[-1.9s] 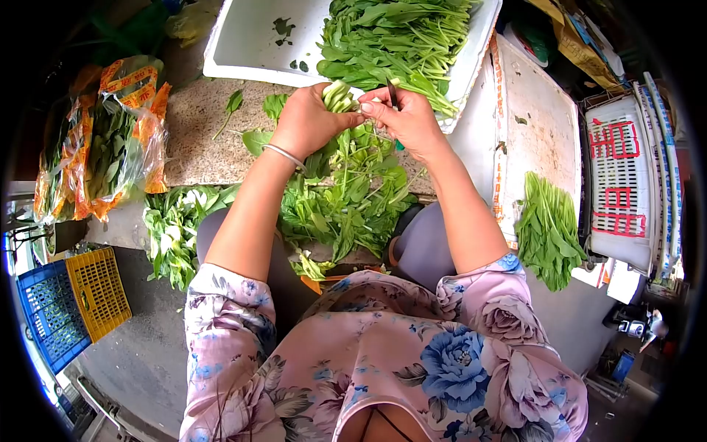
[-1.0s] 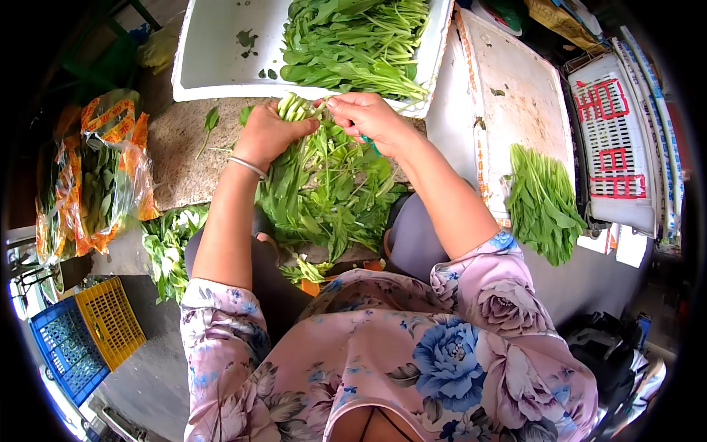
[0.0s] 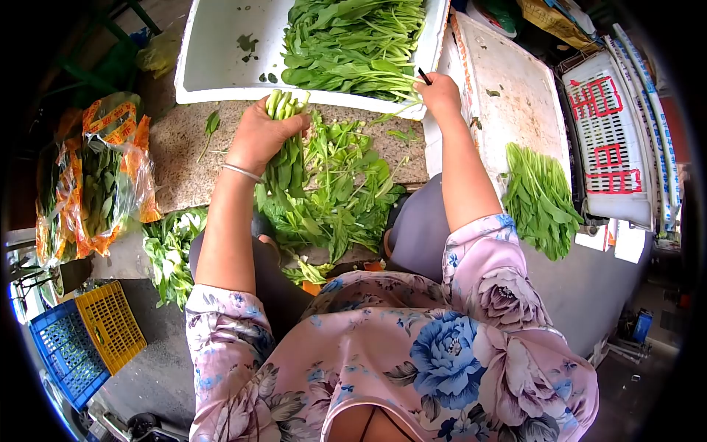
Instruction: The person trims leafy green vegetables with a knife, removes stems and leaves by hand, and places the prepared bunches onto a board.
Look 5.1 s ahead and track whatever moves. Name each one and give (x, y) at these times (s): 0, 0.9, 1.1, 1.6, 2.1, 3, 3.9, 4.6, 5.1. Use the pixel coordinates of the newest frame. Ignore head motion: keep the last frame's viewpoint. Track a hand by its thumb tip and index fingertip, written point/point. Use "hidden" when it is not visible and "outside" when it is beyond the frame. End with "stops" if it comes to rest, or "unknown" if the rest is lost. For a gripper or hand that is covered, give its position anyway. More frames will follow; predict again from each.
small knife with green handle: (425, 78) (449, 79) (455, 75) (408, 82) (369, 99) (353, 117) (345, 105) (419, 83) (423, 77)
bunch of leafy greens: (286, 144) (288, 140) (285, 132) (287, 107) (304, 119) (294, 151) (275, 148) (300, 139) (293, 138)
left hand: (308, 119)/(300, 109) (306, 113)/(302, 104) (302, 109)/(296, 102) (302, 96)/(284, 86) (327, 112)/(316, 95) (312, 118)/(305, 106) (302, 126)/(287, 118) (323, 123)/(310, 107) (313, 117)/(299, 104)
right hand: (416, 86)/(421, 82) (441, 54)/(439, 53) (447, 52)/(446, 48) (376, 78)/(377, 64) (340, 84)/(332, 82) (324, 98)/(315, 97) (323, 123)/(327, 124) (416, 98)/(419, 77) (414, 85)/(420, 81)

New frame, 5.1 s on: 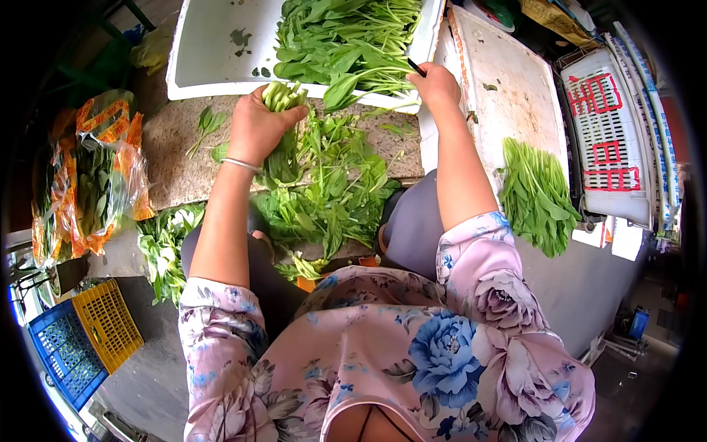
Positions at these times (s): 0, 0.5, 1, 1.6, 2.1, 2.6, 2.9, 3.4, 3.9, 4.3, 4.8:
small knife with green handle: (418, 70) (452, 64) (354, 82) (356, 114) (366, 120) (353, 99) (384, 89) (426, 78) (381, 109) (364, 120) (353, 96)
bunch of leafy greens: (284, 133) (278, 128) (299, 138) (294, 149) (294, 154) (293, 157) (288, 148) (288, 128) (308, 138) (299, 153) (294, 162)
left hand: (303, 111)/(289, 98) (296, 98)/(281, 90) (320, 127)/(315, 103) (308, 119)/(312, 97) (310, 122)/(312, 99) (313, 128)/(316, 107) (293, 103)/(291, 96) (308, 109)/(301, 96) (328, 125)/(322, 106) (319, 135)/(313, 116) (310, 143)/(310, 123)
right hand: (409, 78)/(415, 74) (444, 37)/(440, 34) (326, 92)/(322, 90) (340, 80)/(312, 79) (329, 82)/(318, 86) (323, 103)/(320, 98) (411, 105)/(411, 81) (400, 82)/(400, 73) (359, 63)/(344, 82) (330, 81)/(314, 80) (319, 95)/(317, 91)

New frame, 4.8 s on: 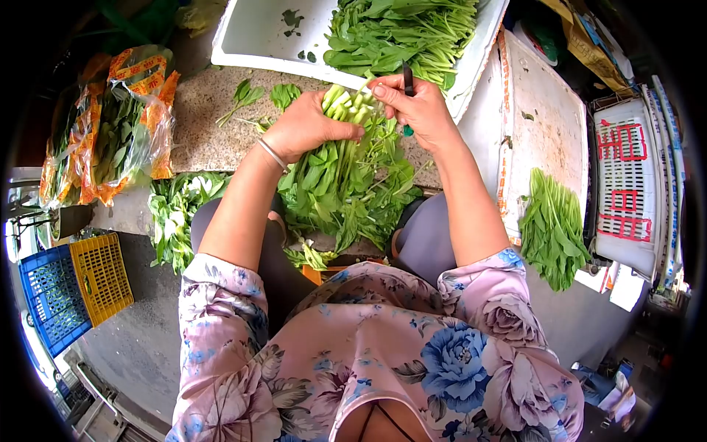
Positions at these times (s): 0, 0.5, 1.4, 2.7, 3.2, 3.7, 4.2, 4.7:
bunch of leafy greens: (337, 149) (314, 141) (331, 156) (327, 111) (553, 154) (555, 228) (565, 224) (565, 224)
left hand: (357, 133)/(360, 114) (328, 127)/(320, 114) (363, 140)/(362, 119) (314, 70)/(318, 73) (355, 75)/(368, 79) (352, 89)/(352, 87) (341, 73)/(344, 72) (322, 62)/(324, 61)
right hand: (376, 89)/(372, 85) (380, 104)/(385, 101) (391, 105)/(389, 100) (314, 155)/(337, 115) (506, 137)/(509, 129) (554, 219)/(572, 226) (567, 162)/(572, 153) (453, 68)/(446, 66)

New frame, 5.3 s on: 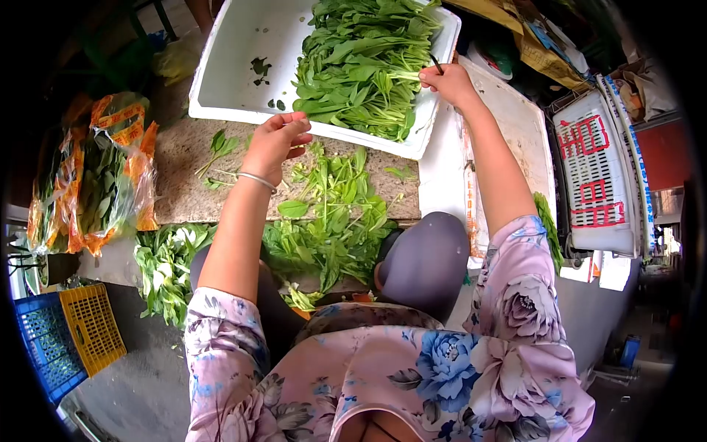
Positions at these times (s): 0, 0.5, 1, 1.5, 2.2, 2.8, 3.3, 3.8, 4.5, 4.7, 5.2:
small knife with green handle: (437, 66) (459, 101) (386, 137) (361, 164) (332, 120) (352, 132) (360, 167) (349, 173) (383, 126) (392, 114) (353, 176)
bunch of leafy greens: (387, 77) (397, 78) (339, 146) (313, 163) (276, 158) (292, 168) (283, 158) (281, 159) (277, 145) (276, 145) (312, 158)
left hand: (304, 120)/(303, 118) (314, 120)/(314, 119) (352, 146)/(344, 130) (322, 140)/(327, 149) (290, 125)/(290, 130) (321, 150)/(318, 155) (311, 134)/(304, 137) (314, 143)/(308, 139) (285, 113)/(285, 124) (290, 106)/(287, 115) (336, 134)/(341, 141)
right hand: (418, 78)/(421, 77) (442, 79)/(440, 82) (364, 123)/(359, 133) (341, 130)/(324, 129) (330, 125)/(335, 124) (330, 133)/(327, 129) (334, 132)/(321, 140) (320, 137)/(314, 146) (387, 113)/(390, 108) (381, 119)/(376, 109) (348, 176)/(332, 159)

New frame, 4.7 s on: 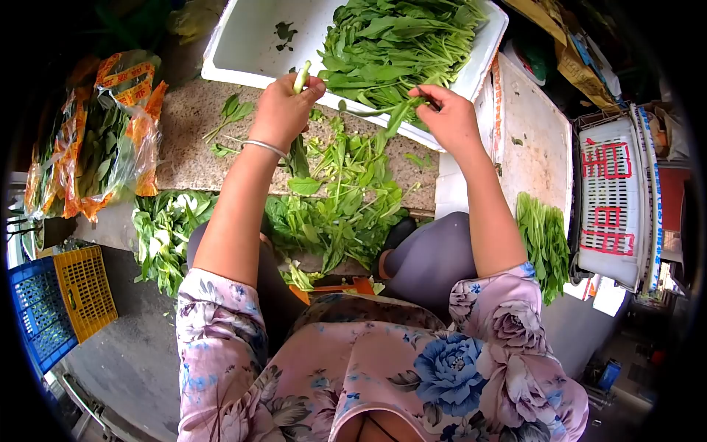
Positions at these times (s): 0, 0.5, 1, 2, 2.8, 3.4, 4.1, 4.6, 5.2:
small knife with green handle: (431, 103) (382, 166) hidden hidden (433, 131) (431, 114) (402, 132) (408, 157) (409, 117)
bunch of leafy greens: (298, 119) (340, 140) (347, 144) (317, 110) (353, 140) (320, 133) (344, 151) (335, 152) (330, 145)
left hand: (320, 77)/(315, 87) (371, 116)/(373, 125) (378, 130)/(377, 127) (333, 93)/(333, 97) (384, 129)/(377, 126) (347, 111)/(340, 114) (369, 142)/(366, 131) (366, 138)/(355, 140) (356, 125)/(351, 127)
right hand: (418, 106)/(414, 94) (376, 165)/(363, 145) (394, 121)/(376, 117) (429, 93)/(435, 94) (413, 113)/(403, 110) (417, 125)/(429, 113) (377, 148)/(376, 127) (392, 118)/(371, 113) (392, 121)/(392, 121)

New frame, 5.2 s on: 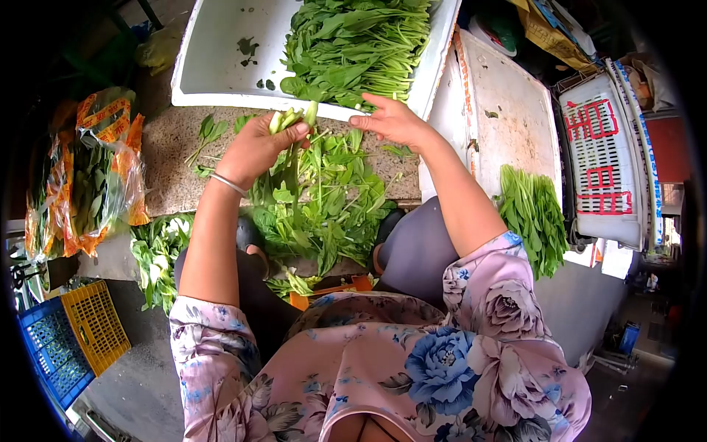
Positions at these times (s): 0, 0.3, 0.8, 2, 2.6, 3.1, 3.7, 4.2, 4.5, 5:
small knife with green handle: (370, 108) hidden hidden (467, 110) (392, 128) (385, 131) (377, 162) (405, 129) (417, 116) (431, 101)
bunch of leafy greens: (289, 149) (279, 140) (273, 138) (293, 133) (298, 157) (310, 160) (300, 169) (291, 172) (291, 172) (297, 158)
left hand: (309, 125)/(308, 128) (296, 111)/(293, 114) (287, 109)/(287, 114) (316, 106)/(310, 117) (336, 126)/(335, 117) (349, 142)/(346, 128) (335, 125)/(332, 127) (334, 133)/(328, 130) (333, 134)/(329, 129) (319, 104)/(320, 108)
right hand: (353, 115)/(355, 115) (396, 100)/(394, 95) (397, 106)/(396, 103) (447, 93)/(448, 89) (358, 127)/(356, 107) (354, 125)/(351, 112) (359, 117)/(338, 110) (350, 123)/(342, 107) (346, 122)/(336, 110) (422, 111)/(427, 114)

